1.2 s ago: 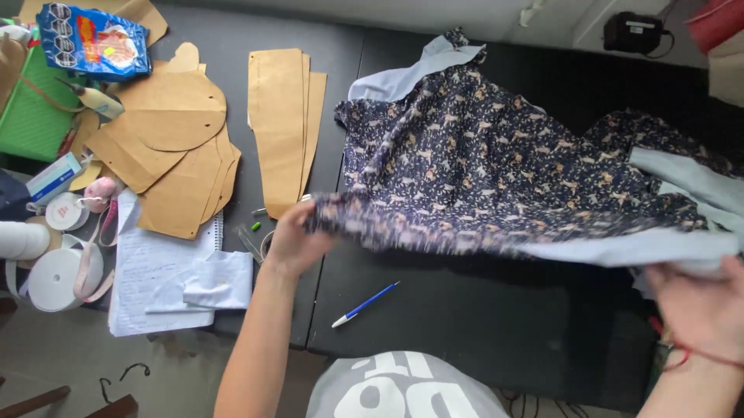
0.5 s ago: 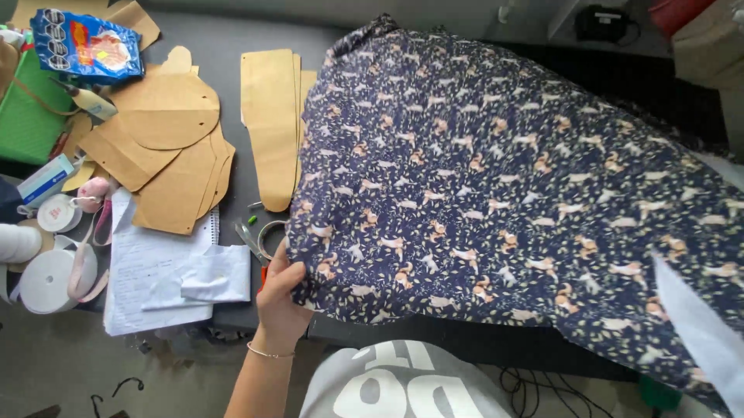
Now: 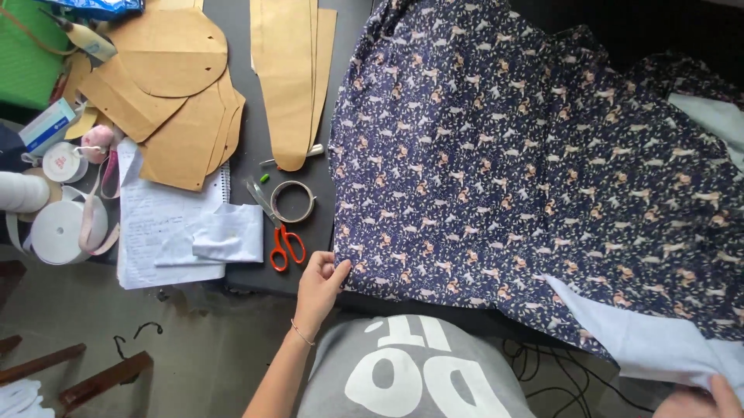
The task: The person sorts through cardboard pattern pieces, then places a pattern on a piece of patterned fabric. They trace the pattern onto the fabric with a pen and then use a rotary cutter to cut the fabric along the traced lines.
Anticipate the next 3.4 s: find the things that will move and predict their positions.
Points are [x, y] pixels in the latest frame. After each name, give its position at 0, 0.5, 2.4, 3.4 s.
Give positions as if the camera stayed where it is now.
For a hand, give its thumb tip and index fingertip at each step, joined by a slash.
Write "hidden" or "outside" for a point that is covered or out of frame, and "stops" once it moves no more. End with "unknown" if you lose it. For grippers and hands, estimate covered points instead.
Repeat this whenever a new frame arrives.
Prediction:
navy patterned fabric with pale backing: [523, 186] [516, 122] [518, 150] [513, 130]
left hand: [347, 260]/[338, 263] [342, 173]/[353, 170] [339, 232]/[350, 244] [379, 191]/[378, 165]
right hand: [718, 389]/[724, 374] [692, 181]/[706, 180] unknown

